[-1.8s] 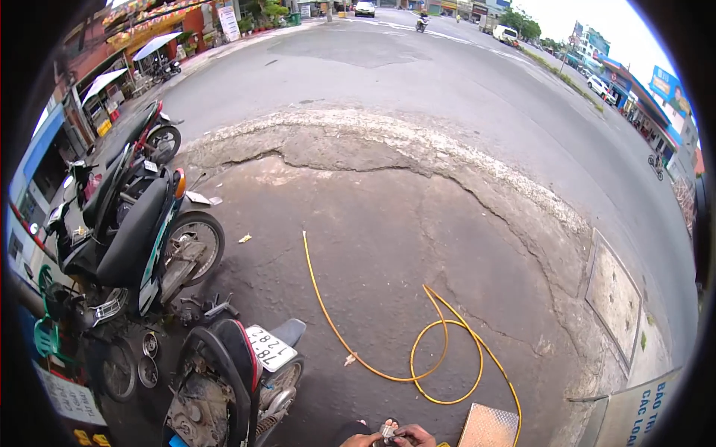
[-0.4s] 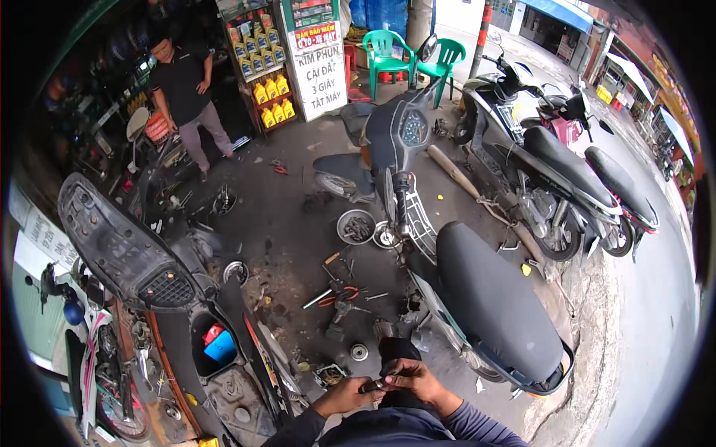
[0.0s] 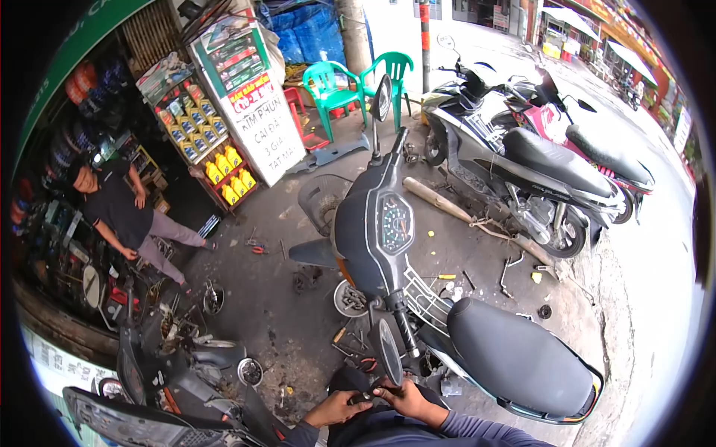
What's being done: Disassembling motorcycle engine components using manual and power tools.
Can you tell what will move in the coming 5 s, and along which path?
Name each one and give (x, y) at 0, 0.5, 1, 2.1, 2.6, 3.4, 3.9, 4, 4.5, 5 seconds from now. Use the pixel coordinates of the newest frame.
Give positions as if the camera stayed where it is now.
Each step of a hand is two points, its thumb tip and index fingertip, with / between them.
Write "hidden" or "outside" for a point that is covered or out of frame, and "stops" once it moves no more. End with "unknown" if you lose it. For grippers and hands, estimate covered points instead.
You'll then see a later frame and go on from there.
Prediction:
cylindrical steel manual impact driver: (362, 397) (298, 309) (303, 292) (404, 345) stops
small sledgehammer with metal handle: (344, 370) (344, 370) (344, 370) (344, 370) (344, 370) (344, 370) (340, 371) (351, 362) (371, 375) (394, 357)
left hand: (372, 405)/(365, 405) (294, 318)/(291, 316) (297, 288)/(304, 291) (415, 343)/(411, 344) (419, 338)/(415, 340) (404, 347)/(408, 353) stops
right hand: (379, 394)/(382, 394) (310, 318)/(312, 318) (292, 350)/(293, 356) (398, 345)/(404, 350) (402, 343)/(406, 348) (387, 357)/(389, 359) (342, 365)/(345, 369) (352, 361)/(353, 364) (377, 377)/(373, 372) (397, 357)/(397, 354)

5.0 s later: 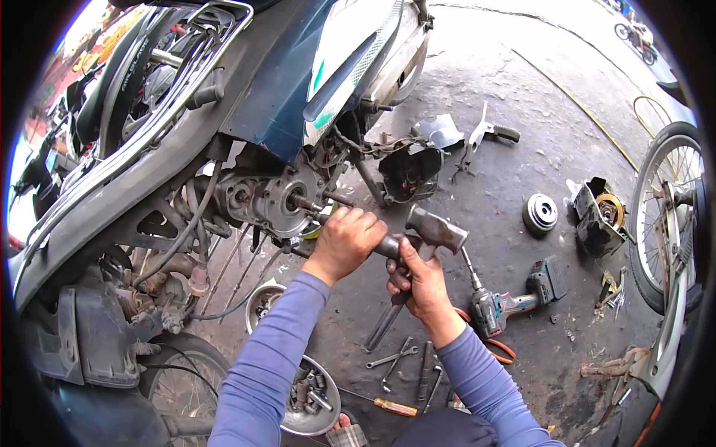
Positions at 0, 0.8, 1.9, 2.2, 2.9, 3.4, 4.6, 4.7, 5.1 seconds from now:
cylindrical steel manual impact driver: (371, 239) (365, 243) (358, 238) (388, 266) (406, 284) (399, 299) (390, 316) (390, 318) (400, 319)
small sledgehammer with metal handle: (412, 263) (471, 300) (414, 271) (448, 286) (446, 317) (441, 328) (435, 339) (436, 341) (444, 344)
left hand: (375, 233)/(378, 229) (370, 252)/(371, 242) (338, 216)/(347, 219) (356, 235)/(368, 241) (321, 269)/(310, 254) (301, 267)/(290, 248) (293, 263)/(288, 247) (290, 271)/(284, 254) (293, 272)/(283, 245)
right hand: (410, 247)/(399, 252) (466, 270)/(461, 280) (391, 268)/(398, 251) (418, 290)/(427, 267) (431, 302)/(434, 296) (427, 315)/(428, 305) (418, 332)/(420, 318) (419, 335)/(422, 320) (430, 336)/(431, 319)

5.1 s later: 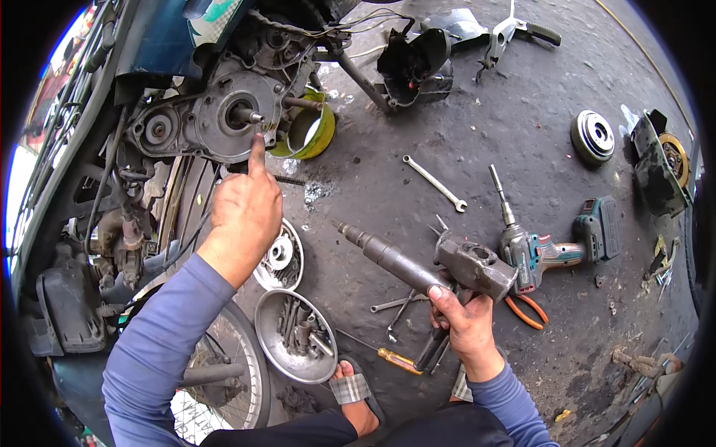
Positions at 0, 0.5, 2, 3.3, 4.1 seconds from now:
cylindrical steel manual impact driver: (395, 261) (390, 266) (395, 262) (331, 152) (383, 227)
small sledgehammer with metal handle: (459, 296) (456, 297) (460, 297) (397, 191) (455, 269)
left hand: (262, 202)/(251, 172) (253, 200)/(251, 180) (267, 199)/(253, 158) (292, 138)/(305, 140) (283, 185)/(257, 141)
right hand: (431, 291)/(439, 265) (427, 295)/(433, 272) (435, 290)/(443, 278) (364, 162)/(374, 168) (422, 256)/(424, 246)

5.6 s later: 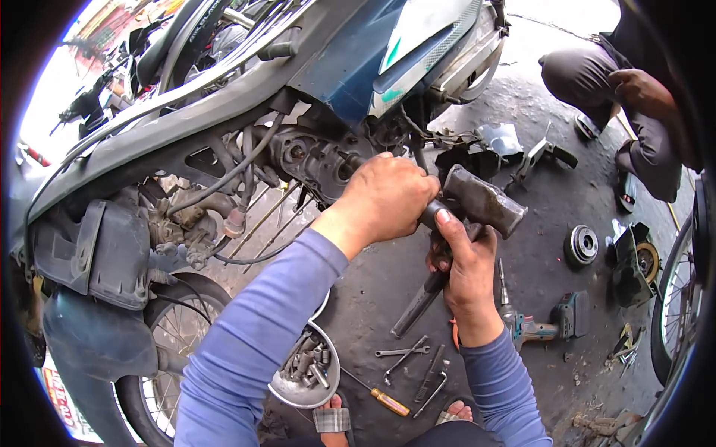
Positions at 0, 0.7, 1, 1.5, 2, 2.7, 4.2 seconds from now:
cylindrical steel manual impact driver: (416, 205) (416, 184) (417, 194) (408, 201) (405, 200) (414, 209) (394, 206)
small sledgehammer with metal handle: (459, 240) (456, 216) (460, 221) (469, 290) (470, 293) (465, 242) (402, 348)
left hand: (410, 207)/(419, 197) (406, 204)/(420, 190) (400, 203)/(405, 188) (410, 195)/(411, 190) (406, 196)/(411, 189) (407, 219)/(406, 208) (420, 201)/(417, 197)
right hand: (445, 215)/(445, 213) (417, 210)/(434, 187) (414, 220)/(431, 194) (481, 257)/(466, 285) (463, 261)/(454, 284) (456, 221)/(450, 235) (402, 313)/(410, 322)

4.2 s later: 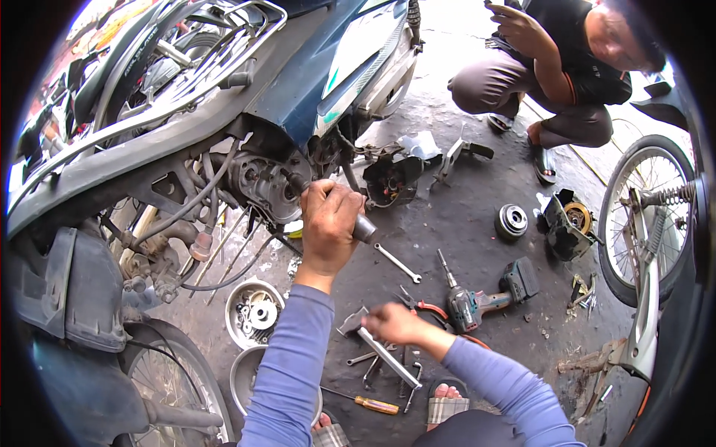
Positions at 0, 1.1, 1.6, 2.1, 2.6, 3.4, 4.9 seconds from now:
cylindrical steel manual impact driver: (341, 213) (348, 192) (342, 179) (346, 182) (340, 185) (350, 199) (349, 188)
left hand: (363, 205)/(361, 202) (329, 169)/(337, 164) (332, 248)/(309, 206) (311, 249)/(329, 209) (307, 237)/(312, 209) (331, 175)/(340, 186) (274, 166)/(275, 166)
right hand: (364, 315)/(372, 323) (365, 183)/(364, 195) (363, 173)/(362, 181) (354, 183)/(356, 172) (357, 176)/(353, 179) (367, 182)/(362, 206) (361, 188)/(359, 177)

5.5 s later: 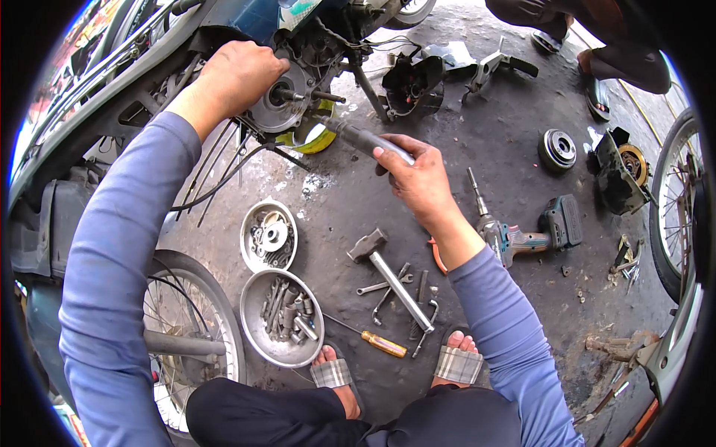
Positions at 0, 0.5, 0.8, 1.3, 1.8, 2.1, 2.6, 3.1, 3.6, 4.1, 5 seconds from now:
cylindrical steel manual impact driver: (367, 141) (341, 129) (338, 126) (345, 131) (347, 133) (363, 168) (498, 321) (500, 326) (507, 327) (507, 327) hidden
teal cordless impact wrench: (522, 240) (522, 240) (522, 240) (522, 240) (522, 240) (522, 240) (522, 240) (522, 240) (518, 242) (481, 265) (462, 294)
left hand: (258, 73)/(262, 74) (260, 77)/(264, 75) (280, 77)/(283, 71) (321, 103)/(332, 110) (314, 94)/(329, 106) (320, 138)/(341, 145) (455, 242)/(468, 263) (384, 202)/(397, 217) (412, 158)/(416, 164) (359, 155)/(363, 164) (331, 176)/(342, 185)
right hand: (377, 151)/(376, 145) (354, 140)/(353, 135) (363, 125)/(357, 135) (351, 148)/(360, 117) (367, 158)/(379, 145) (386, 204)/(398, 191) (486, 328)/(488, 338) (490, 334)/(500, 337) (527, 264)/(513, 228) (482, 273)/(478, 251) (449, 305)/(447, 280)

